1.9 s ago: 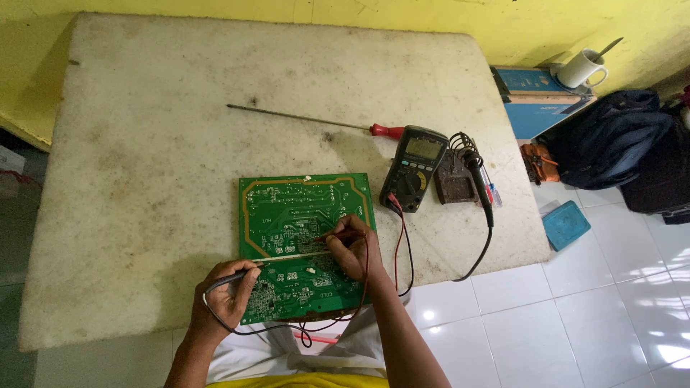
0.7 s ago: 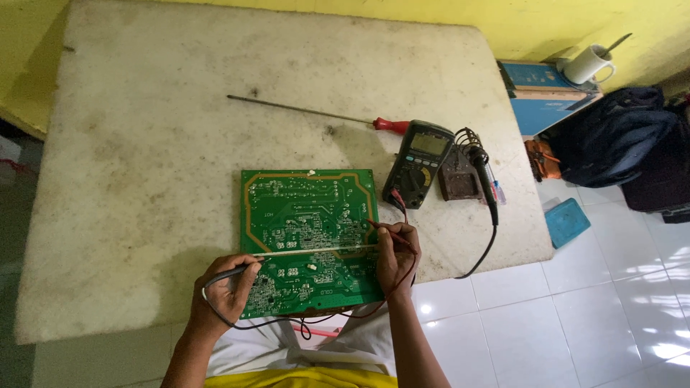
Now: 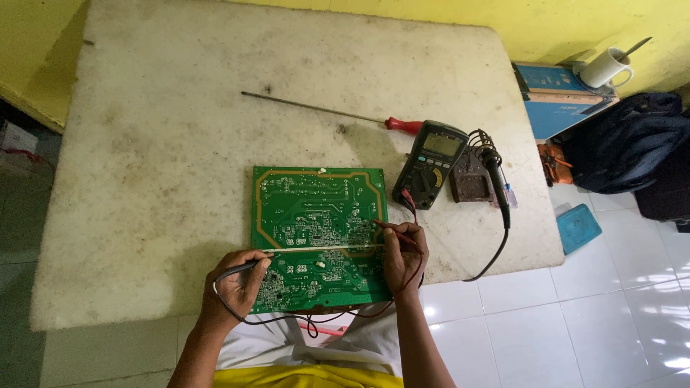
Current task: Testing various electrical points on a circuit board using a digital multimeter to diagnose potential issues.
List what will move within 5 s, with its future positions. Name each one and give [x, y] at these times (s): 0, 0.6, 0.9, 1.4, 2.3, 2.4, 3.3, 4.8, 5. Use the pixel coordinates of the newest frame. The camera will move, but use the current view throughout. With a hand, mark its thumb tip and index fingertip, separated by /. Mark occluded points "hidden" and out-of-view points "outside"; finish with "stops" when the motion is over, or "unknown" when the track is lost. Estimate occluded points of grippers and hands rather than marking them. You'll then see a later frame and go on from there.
red multimeter probe: [396, 233] [396, 231] [396, 231] [381, 228] [378, 229] [379, 229] [380, 234] stops
right hand: [389, 230]/[394, 231] [391, 230]/[395, 230] [391, 231]/[393, 227] [375, 230]/[374, 218] [373, 231]/[370, 219] [373, 230]/[370, 220] [375, 236]/[373, 227] stops

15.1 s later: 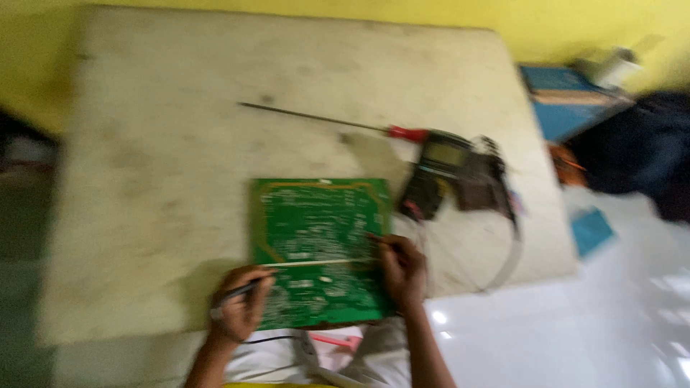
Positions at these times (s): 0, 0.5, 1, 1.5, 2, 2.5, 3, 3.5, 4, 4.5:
red multimeter probe: [388, 246] [395, 246] [394, 247] [392, 248] [387, 248] [389, 244] [384, 241] [385, 242] [386, 244] [459, 359]
right hand: [383, 248]/[382, 245] [389, 246]/[389, 240] [390, 248]/[387, 243] [388, 248]/[387, 243] [381, 248]/[378, 244] [382, 243]/[380, 236] [379, 243]/[377, 234] [379, 245]/[376, 235] [379, 246]/[380, 237] [450, 360]/[458, 349]

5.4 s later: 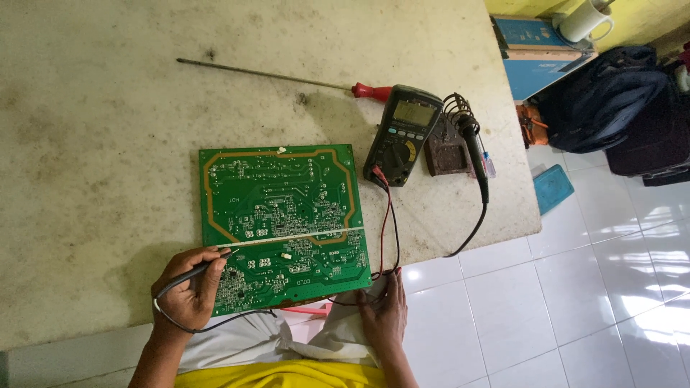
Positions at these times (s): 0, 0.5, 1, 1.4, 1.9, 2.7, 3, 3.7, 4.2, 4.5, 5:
green circuit board: [282, 225] [282, 225] [282, 225] [282, 225] [282, 225] [282, 225] [282, 225] [282, 225] [283, 223] [264, 206] [263, 205]
black multimeter probe: [192, 273] [191, 275] [193, 271] [192, 269] [188, 274] [187, 280] [192, 283] [185, 286] [167, 317] [144, 297] [147, 299]
red multimeter probe: [388, 283] [421, 318] [390, 173] [386, 152] [375, 271] [351, 320] [329, 313] [341, 273] [382, 296] [364, 283] [371, 282]
left hand: [217, 262]/[217, 257] [218, 264]/[219, 259] [217, 262]/[217, 255] [216, 262]/[215, 253] [217, 262]/[217, 253] [212, 272]/[216, 268] [219, 276]/[221, 272] [214, 274]/[213, 263] [194, 301]/[194, 292] [171, 277]/[172, 274] [171, 284]/[166, 279]
right hand: [361, 294]/[393, 269] [418, 319]/[409, 308] [355, 191]/[368, 180] [352, 171]/[367, 163] [364, 279]/[365, 263] [345, 320]/[348, 318] [318, 311]/[319, 301] [336, 276]/[339, 278] [363, 297]/[371, 276] [356, 284]/[353, 258] [362, 280]/[358, 258]

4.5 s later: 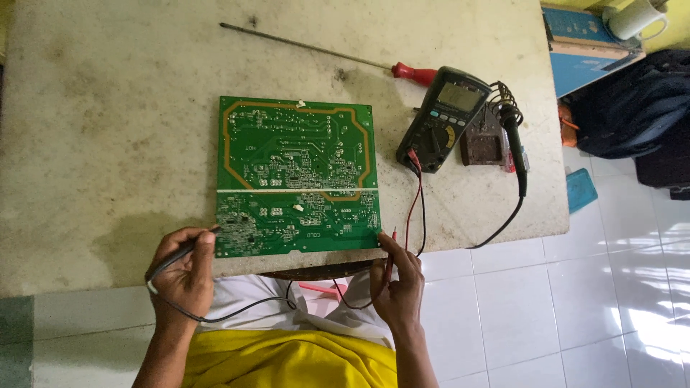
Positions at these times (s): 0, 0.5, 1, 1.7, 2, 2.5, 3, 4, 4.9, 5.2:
black multimeter probe: [179, 253] [184, 255] [273, 256] [292, 255] [294, 254] [292, 257] stops
red multimeter probe: [389, 262] [396, 262] [361, 249] [364, 251] [364, 250] [365, 250] [364, 250] [403, 165] [344, 249] [347, 247]
left hand: [206, 237]/[205, 234] [207, 243]/[201, 238] [293, 250]/[297, 236] [310, 250]/[312, 237] [312, 250]/[314, 235] [312, 250]/[315, 236] [312, 250]/[315, 235] [304, 250]/[310, 236] stops
right hand: [381, 262]/[380, 237] [388, 259]/[385, 238] [357, 252]/[361, 249] [361, 252]/[365, 251] [361, 252]/[364, 250] [361, 253]/[364, 251] [360, 254]/[364, 251] [396, 161]/[390, 152] [336, 248]/[337, 243] [342, 248]/[343, 245]

